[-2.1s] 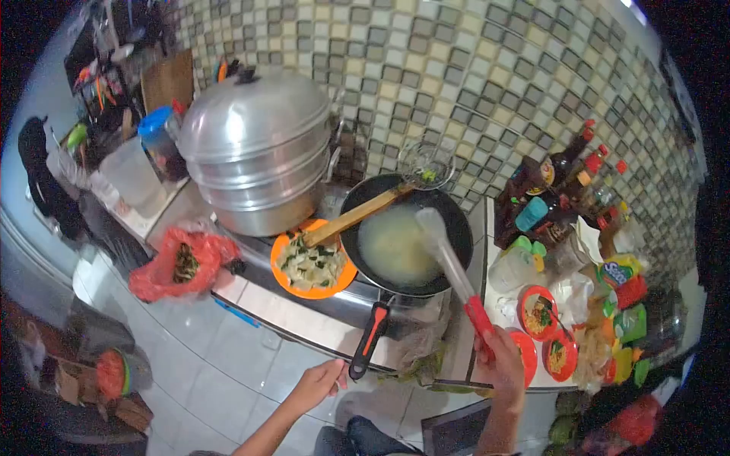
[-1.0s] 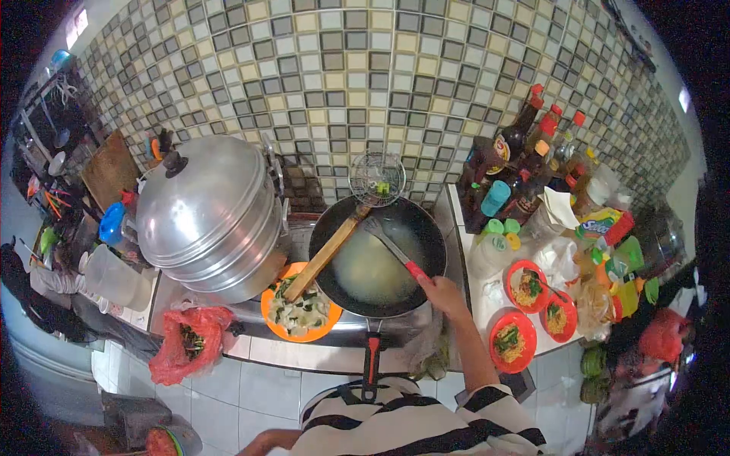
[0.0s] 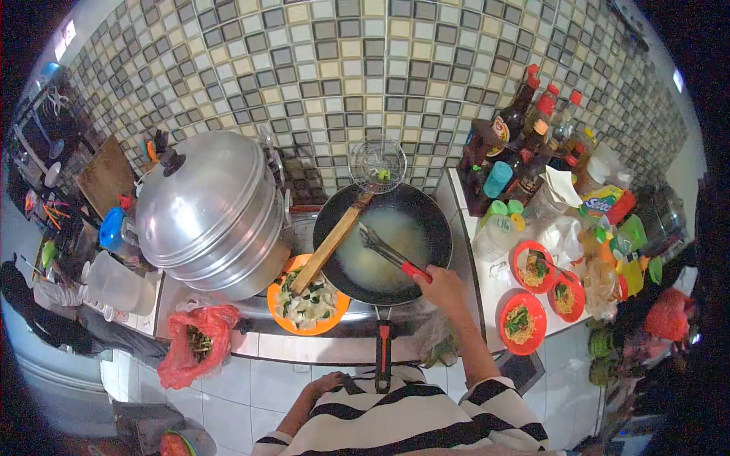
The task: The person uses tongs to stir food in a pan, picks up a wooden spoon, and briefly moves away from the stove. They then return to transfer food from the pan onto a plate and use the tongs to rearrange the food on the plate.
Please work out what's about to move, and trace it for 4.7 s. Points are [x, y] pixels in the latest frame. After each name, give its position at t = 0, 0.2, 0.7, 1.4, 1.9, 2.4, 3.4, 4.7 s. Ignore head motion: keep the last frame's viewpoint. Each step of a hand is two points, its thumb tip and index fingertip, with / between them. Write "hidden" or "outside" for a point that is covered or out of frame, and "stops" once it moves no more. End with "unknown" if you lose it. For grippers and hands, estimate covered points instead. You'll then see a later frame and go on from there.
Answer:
metal tongs with red handles: [396, 256] [389, 255] [384, 264] [388, 292] [400, 297] [417, 298] [545, 361] [562, 358]
pale boiled wonton: hidden hidden hidden [347, 273] [352, 268] [374, 262] [531, 314] [537, 330]
left hand: [341, 385]/[348, 379] [341, 387]/[349, 381] [353, 364]/[357, 363] [386, 364]/[394, 366] [387, 362]/[392, 364] [384, 362]/[391, 362] [375, 360]/[388, 363] [373, 361]/[385, 362]
right hand: [416, 276]/[428, 278] [410, 275]/[421, 275] [407, 283]/[418, 280] [424, 311]/[431, 313] [439, 319]/[439, 333] [450, 325]/[452, 339] [551, 404]/[543, 419] [567, 397]/[569, 407]

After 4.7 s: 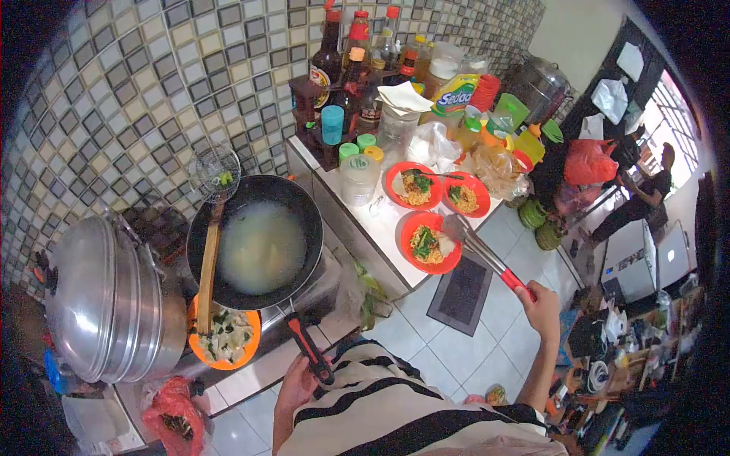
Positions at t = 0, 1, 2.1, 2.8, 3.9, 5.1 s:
metal tongs with red handles: [488, 256] [311, 252] [281, 274] [274, 286] [293, 300] [507, 233]
pale boiled wonton: hidden hidden hidden [243, 283] [253, 295] [483, 195]
right hand: [518, 289]/[528, 296] [345, 255]/[362, 249] [322, 272]/[335, 269] [312, 288]/[324, 285] [336, 294]/[337, 304] [523, 256]/[519, 275]

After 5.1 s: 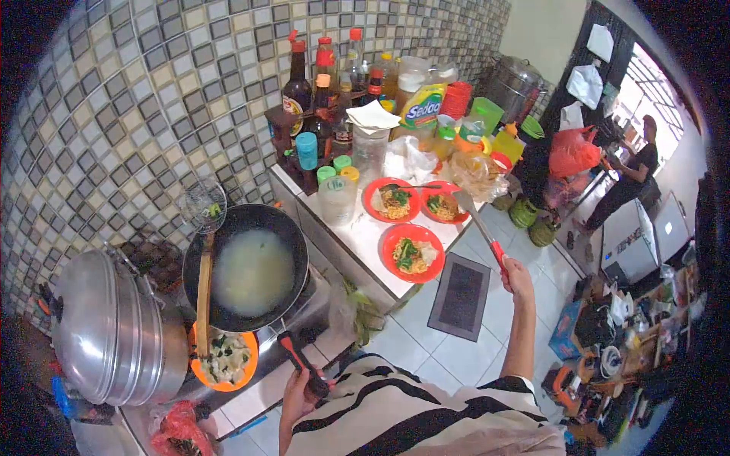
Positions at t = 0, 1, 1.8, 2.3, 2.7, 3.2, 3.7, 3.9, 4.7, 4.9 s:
metal tongs with red handles: [486, 234] [475, 229] [484, 226] [481, 214] [325, 286] [281, 264] [260, 291] [261, 297] [267, 309] [268, 310]
right hand: [505, 254]/[504, 273] [489, 252]/[499, 258] [496, 253]/[509, 256] [499, 252]/[506, 264] [373, 290]/[361, 313] [308, 270]/[329, 267] [294, 295]/[306, 283] [294, 299]/[304, 289] [303, 301]/[319, 307] [308, 304]/[321, 306]

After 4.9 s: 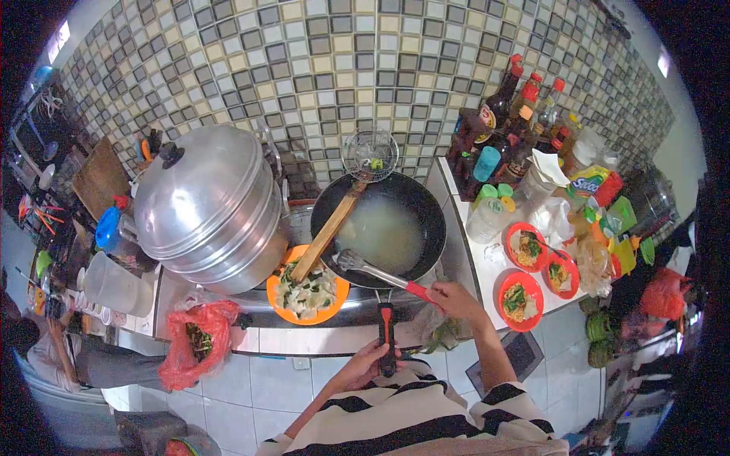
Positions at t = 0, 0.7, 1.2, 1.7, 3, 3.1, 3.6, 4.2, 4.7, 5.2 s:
metal tongs with red handles: [388, 277] [394, 274] [502, 276] [543, 283] [413, 244] [408, 242] [397, 262] [390, 248] [380, 258] [376, 271]
pale boiled wonton: [343, 261] [344, 249] [477, 234] [523, 245] stops
right hand: [428, 292]/[433, 300] [440, 293]/[439, 307] [527, 303]/[519, 311] [556, 321]/[550, 334] [432, 268]/[443, 275] [428, 267]/[439, 273] [421, 278]/[433, 283] [413, 267]/[424, 276] [401, 281]/[413, 282] [405, 295]/[416, 300]

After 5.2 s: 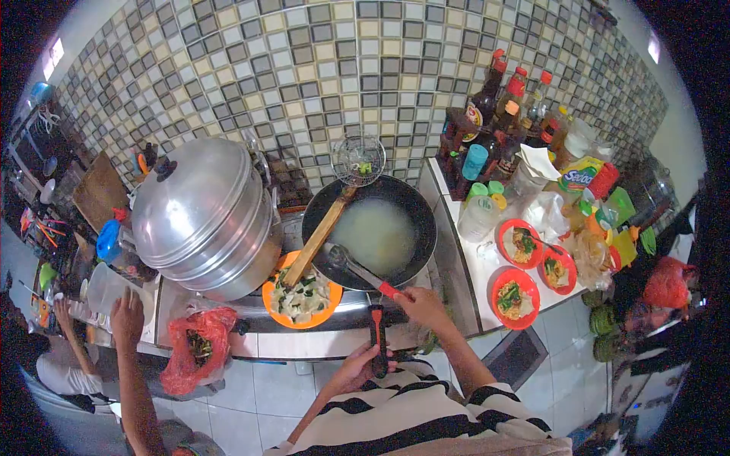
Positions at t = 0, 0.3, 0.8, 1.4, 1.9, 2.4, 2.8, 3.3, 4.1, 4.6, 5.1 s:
metal tongs with red handles: [365, 274] [367, 273] [365, 273] [379, 284] [388, 272] [395, 254] [374, 255] [366, 255] [365, 263] [386, 275] [389, 281]
pale boiled wonton: hidden hidden hidden hidden hidden hidden hidden hidden [328, 253] [337, 268] [336, 268]
right hand: [394, 296]/[407, 301] [397, 293]/[406, 297] [395, 292]/[403, 296] [421, 298]/[425, 311] [428, 291]/[430, 305] [422, 273]/[433, 282] [398, 274]/[411, 280] [389, 273]/[400, 278] [398, 276]/[405, 281] [426, 281]/[435, 291] [428, 286]/[431, 298]

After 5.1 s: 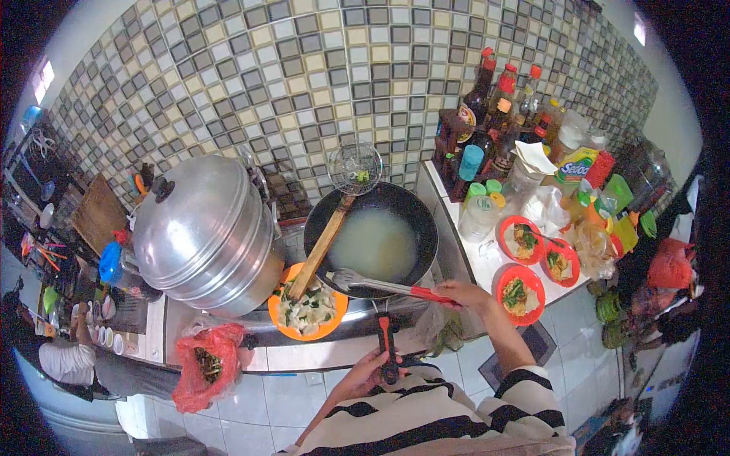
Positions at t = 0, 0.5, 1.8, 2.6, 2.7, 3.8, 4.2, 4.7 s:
metal tongs with red handles: [394, 287] [407, 278] [512, 287] [386, 268] [380, 271] [380, 254] stops
pale boiled wonton: [340, 277] [348, 252] [565, 262] stops
left hand: [385, 353]/[396, 350] [385, 353]/[396, 351] [386, 352]/[396, 350] [386, 351]/[395, 350] [385, 351]/[395, 349] [394, 365]/[399, 367] [400, 365]/[406, 365] [399, 368]/[406, 368]
right hand: [433, 290]/[436, 302] [451, 288]/[450, 303] [539, 326]/[529, 342] [406, 300]/[419, 297] [401, 304]/[415, 298] [442, 311]/[442, 303] [441, 301]/[450, 287] [445, 298]/[445, 289]

